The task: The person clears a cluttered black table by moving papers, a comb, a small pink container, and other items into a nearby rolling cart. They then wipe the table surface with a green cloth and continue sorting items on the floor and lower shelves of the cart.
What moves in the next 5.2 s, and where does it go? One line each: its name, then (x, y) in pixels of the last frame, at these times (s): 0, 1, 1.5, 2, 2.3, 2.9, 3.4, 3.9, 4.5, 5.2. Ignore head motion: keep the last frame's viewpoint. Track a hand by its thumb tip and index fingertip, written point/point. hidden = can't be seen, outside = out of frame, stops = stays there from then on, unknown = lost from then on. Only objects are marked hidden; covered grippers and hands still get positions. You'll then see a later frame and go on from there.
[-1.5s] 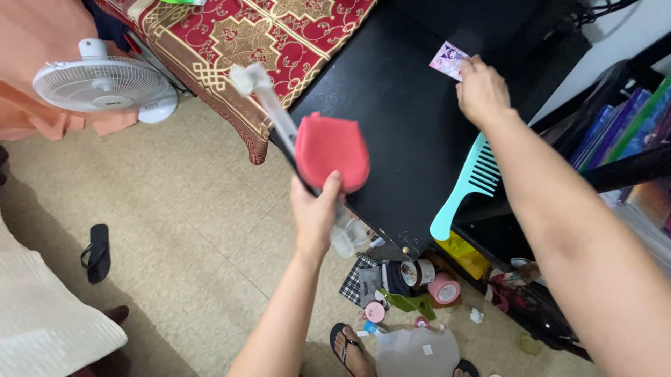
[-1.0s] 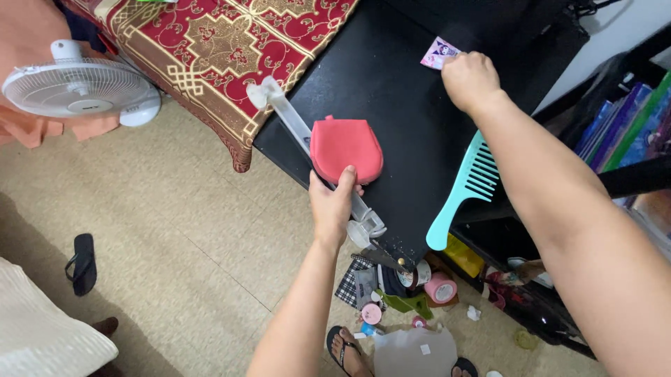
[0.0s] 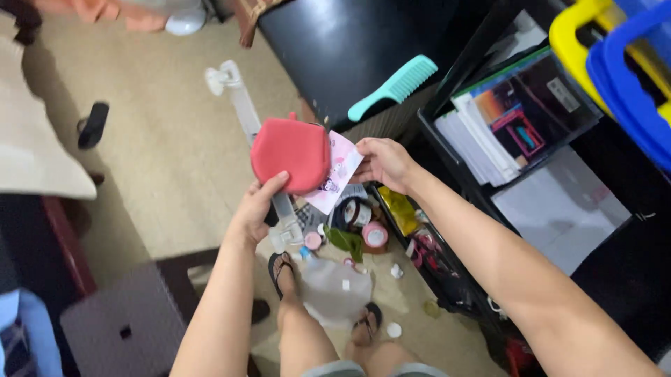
red silicone pouch: (290, 155) (334, 282) (338, 274) (328, 266) (316, 260) stops
long clear plastic piece: (250, 126) (308, 257) (322, 246) (331, 239) (336, 250) (336, 250) (336, 250) (336, 250) (336, 250) hidden
black hair tint brush: (270, 215) (303, 300) (318, 287) (314, 279) stops
small pink printed card: (335, 173) (353, 308) (352, 297) (345, 277) (333, 265) stops
green cloth: (345, 242) (345, 242) (345, 242) (345, 242) (346, 248) (350, 255) (381, 289) (366, 280) (252, 109) outside
left hand: (283, 175)/(287, 172) (322, 306)/(323, 297) (326, 293)/(324, 287) (324, 279)/(315, 268) (321, 272)/(314, 260) (317, 279)/(311, 266) (323, 297)/(320, 280) (350, 282)/(332, 237) (245, 114)/(241, 98) outside
right hand: (362, 146)/(351, 154) (342, 297)/(338, 282) (346, 287)/(343, 276) (335, 267)/(335, 260) (351, 252)/(352, 247) (358, 251)/(359, 247) (395, 271)/(388, 265) (379, 265)/(374, 256) (286, 69)/(291, 79) outside

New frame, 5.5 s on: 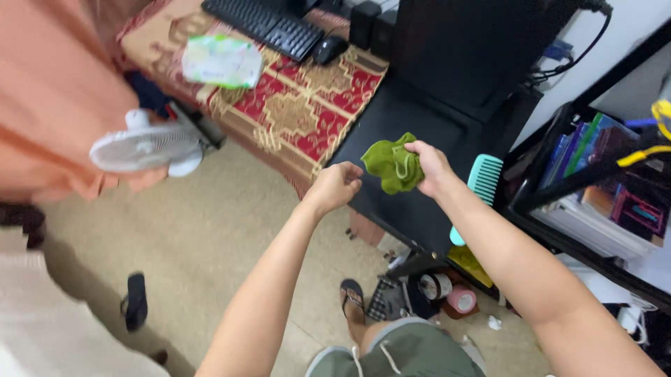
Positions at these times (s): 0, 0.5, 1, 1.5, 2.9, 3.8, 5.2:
green cloth: (393, 164) (386, 147) (361, 145) (306, 118) (317, 129) stops
turquoise wide-tooth comb: (477, 194) (477, 194) (487, 197) (395, 134) (358, 135) (496, 299) (467, 319)
white and green tissue pack: (222, 62) (222, 62) (222, 62) (222, 62) (328, 52) (358, 76) (358, 76)
left hand: (358, 183)/(358, 172) (381, 152)/(387, 130) (362, 141)/(367, 129) (294, 104)/(286, 88) (331, 79)/(327, 55) (428, 199)/(447, 181) (309, 143)/(314, 120)
right hand: (409, 143)/(397, 146) (419, 141)/(422, 140) (464, 216)/(484, 199) (386, 134)/(397, 120) (351, 145)/(360, 133) (482, 323)/(487, 319) (391, 183)/(395, 177)

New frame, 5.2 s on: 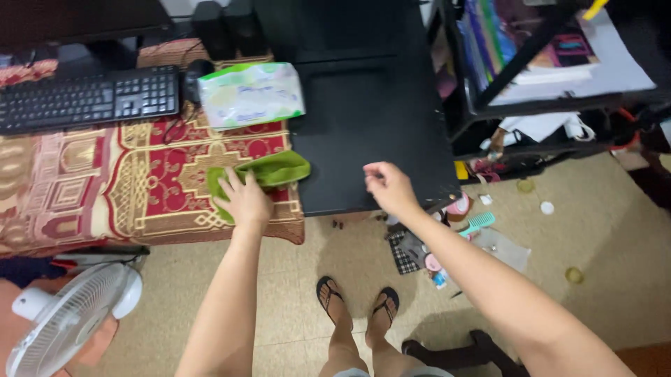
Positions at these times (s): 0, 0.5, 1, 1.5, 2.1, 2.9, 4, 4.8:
green cloth: (258, 177) (315, 152) (284, 157) (338, 121) (412, 101) (320, 76) (457, 135) (446, 179)
left hand: (261, 196)/(248, 171) (293, 156)/(287, 150) (247, 168)/(244, 161) (260, 172)/(264, 150) (286, 168)/(281, 157) (293, 125)/(266, 103) (295, 204)/(290, 188) (300, 230)/(288, 210)
right hand: (368, 177)/(366, 167) (329, 135)/(336, 120) (299, 168)/(292, 154) (314, 135)/(322, 119) (410, 110)/(416, 104) (304, 104)/(304, 81) (448, 147)/(463, 122) (439, 191)/(440, 169)

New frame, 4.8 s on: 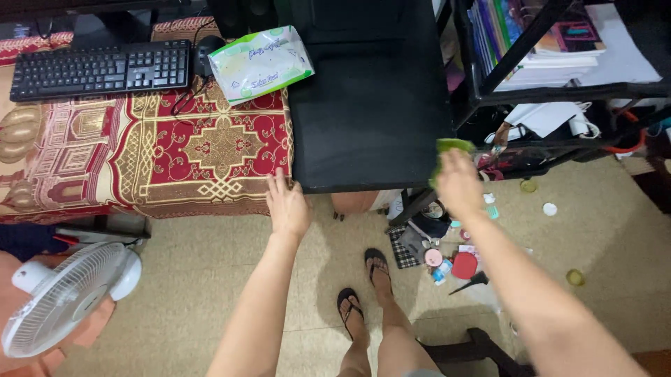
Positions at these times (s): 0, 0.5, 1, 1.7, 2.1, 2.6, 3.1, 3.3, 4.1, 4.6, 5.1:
green cloth: (451, 159) (330, 157) (307, 129) (461, 145) (367, 159) (433, 118) (349, 106) (336, 81) (429, 59) (425, 26) (437, 90)
red and gold patterned table mat: (121, 136) (124, 141) (128, 137) (132, 140) (139, 130) stops
left hand: (305, 204)/(294, 184) (260, 192)/(257, 170) (269, 192)/(278, 178) (303, 183)/(301, 178) (340, 175)/(340, 161) (319, 154)/(322, 136) (300, 110)/(302, 101) (295, 97)/(281, 71) (368, 94)/(367, 61) (380, 111)/(370, 58) (371, 130)/(357, 90)
right hand: (443, 172)/(445, 150) (343, 168)/(330, 150) (306, 141)/(307, 115) (465, 146)/(474, 129) (371, 173)/(367, 161) (441, 122)/(448, 103) (326, 129)/(325, 104) (313, 102)/(311, 79) (420, 74)/(428, 54) (414, 42)/(422, 22) (430, 106)/(438, 83)

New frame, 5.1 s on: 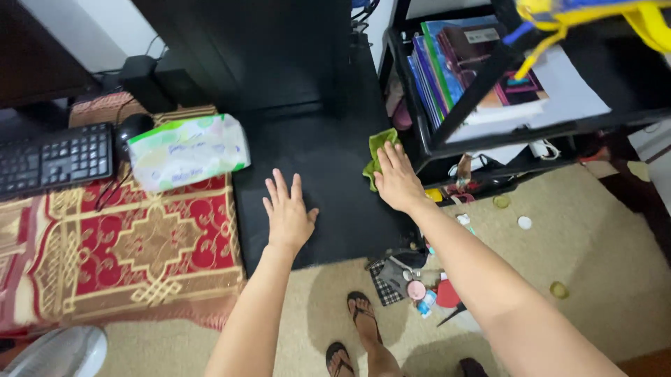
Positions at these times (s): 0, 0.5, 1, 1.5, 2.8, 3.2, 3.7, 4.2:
green cloth: (381, 156) (404, 227) (480, 266) (588, 284) (611, 271) (619, 240) (669, 195) outside
left hand: (316, 213)/(294, 175) (290, 277)/(273, 237) (343, 279)/(334, 235) (426, 256)/(422, 217) (480, 227)/(485, 202) (510, 213)/(512, 189) (613, 184)/(602, 170) (642, 172)/(626, 161)
right hand: (376, 174)/(381, 148) (407, 247)/(402, 224) (489, 251)/(499, 247) (586, 255)/(590, 251) (650, 265)/(648, 269) (651, 228)/(647, 231) outside outside

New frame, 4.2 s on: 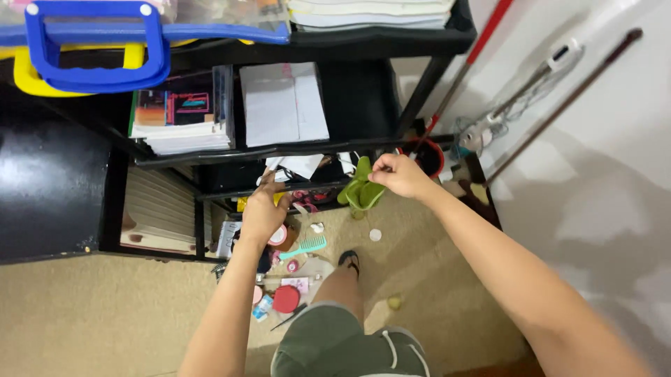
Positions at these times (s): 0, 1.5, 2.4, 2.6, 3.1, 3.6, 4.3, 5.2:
green cloth: (362, 188) (375, 203) (367, 275) (364, 273) (349, 265) (346, 254) (321, 233) (310, 295)
white lined paper sheet: (298, 164) (298, 164) (298, 164) (298, 164) (298, 164) (320, 143) (326, 148) (323, 279)
left hand: (288, 194)/(282, 183) (365, 251)/(352, 250) (376, 279)/(359, 282) (374, 280)/(355, 281) (357, 269)/(336, 271) (353, 259)/(335, 260) (327, 238)/(313, 237) (312, 294)/(303, 295)
right hand: (371, 177)/(375, 175) (365, 190)/(366, 185) (369, 222)/(367, 223) (367, 206)/(364, 205) (347, 170)/(345, 159) (343, 164)/(338, 158) (347, 162)/(345, 158) (314, 268)/(305, 265)

